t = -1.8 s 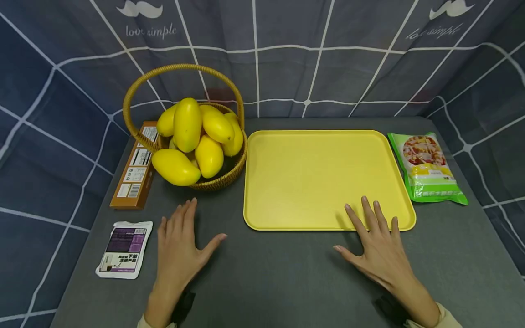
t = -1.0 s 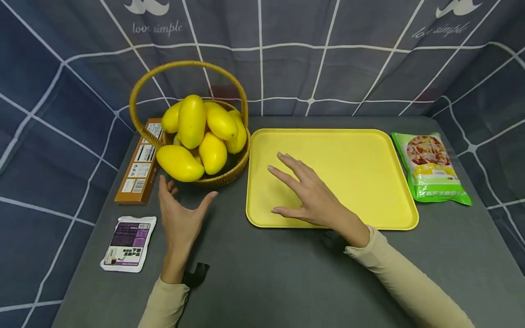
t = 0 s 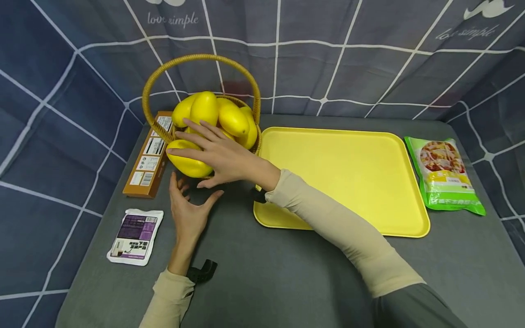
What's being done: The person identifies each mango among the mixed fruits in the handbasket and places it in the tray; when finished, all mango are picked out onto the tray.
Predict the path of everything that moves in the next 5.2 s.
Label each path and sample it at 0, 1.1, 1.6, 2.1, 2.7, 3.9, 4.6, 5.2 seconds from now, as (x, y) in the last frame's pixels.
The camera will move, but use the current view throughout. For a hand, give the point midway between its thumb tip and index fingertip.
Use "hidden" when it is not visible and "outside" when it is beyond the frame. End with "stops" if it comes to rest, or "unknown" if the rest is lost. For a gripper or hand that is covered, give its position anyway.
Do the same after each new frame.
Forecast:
yellow mango: (189, 159) (187, 160) (190, 156) (208, 156) (261, 158) (285, 151) (281, 149) (281, 148)
left hand: (193, 182) (191, 183) (192, 182) (193, 173) stops
right hand: (180, 169) (176, 170) (180, 166) (198, 168) (252, 169) (275, 153) (271, 151) (270, 150)

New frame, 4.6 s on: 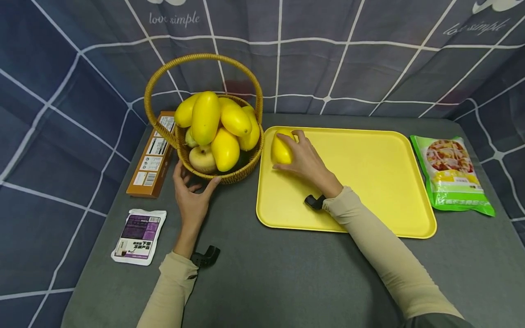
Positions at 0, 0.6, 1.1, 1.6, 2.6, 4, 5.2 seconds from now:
right hand: (273, 151) (273, 150) (275, 151) (278, 147) (227, 134) (188, 125) (193, 122)

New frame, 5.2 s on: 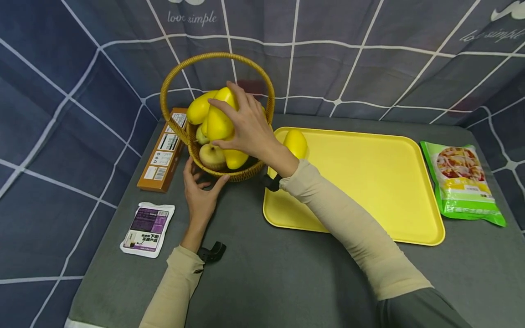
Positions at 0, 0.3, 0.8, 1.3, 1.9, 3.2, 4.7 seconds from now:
yellow mango: (221, 114) (225, 115) (239, 123) (260, 134) (288, 174) (286, 193) (290, 196)
right hand: (207, 119) (211, 121) (226, 126) (248, 141) (281, 182) (282, 198) (289, 189)

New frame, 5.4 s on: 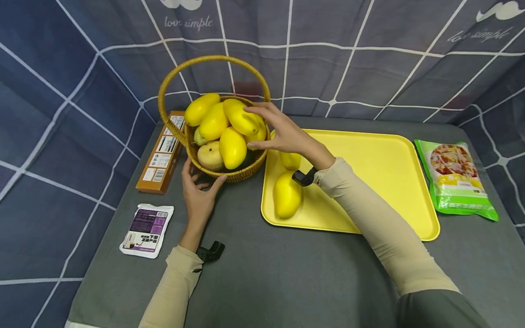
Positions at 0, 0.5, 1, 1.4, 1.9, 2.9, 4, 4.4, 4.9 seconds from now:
yellow mango: (241, 118) (241, 118) (242, 117) (246, 119) (256, 125) (280, 136) (318, 144) (318, 149) (317, 150)
right hand: (244, 126) (233, 115) (233, 120) (236, 123) (248, 132) (272, 146) (310, 147) stops

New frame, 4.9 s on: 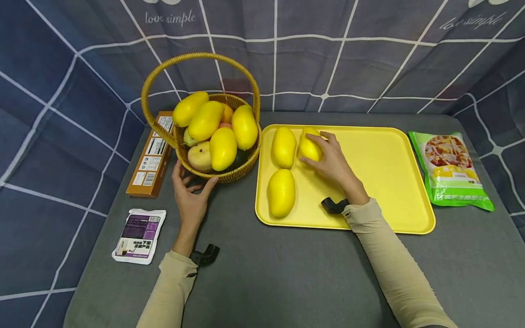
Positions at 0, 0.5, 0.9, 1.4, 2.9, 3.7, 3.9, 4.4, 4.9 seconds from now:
yellow mango: (223, 149) (223, 149) (223, 149) (223, 149) (221, 150) (238, 152) (245, 152) (263, 162) (290, 171)
right hand: (302, 147) (301, 148) (291, 146) (235, 152) (212, 153) (233, 158) (241, 160) (259, 171) (287, 179)

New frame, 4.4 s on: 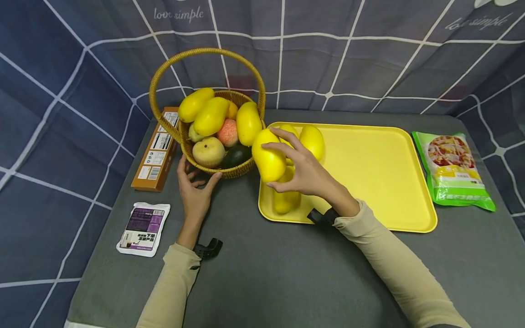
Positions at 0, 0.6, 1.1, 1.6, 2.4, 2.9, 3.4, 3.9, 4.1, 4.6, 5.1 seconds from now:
yellow mango: (269, 156) (295, 165) (314, 179) (315, 187) (312, 187) (300, 198) stops
right hand: (264, 166) (291, 175) (310, 190) (310, 197) (310, 197) (304, 183) (249, 147) (213, 126) (209, 124) (195, 118) (197, 120)

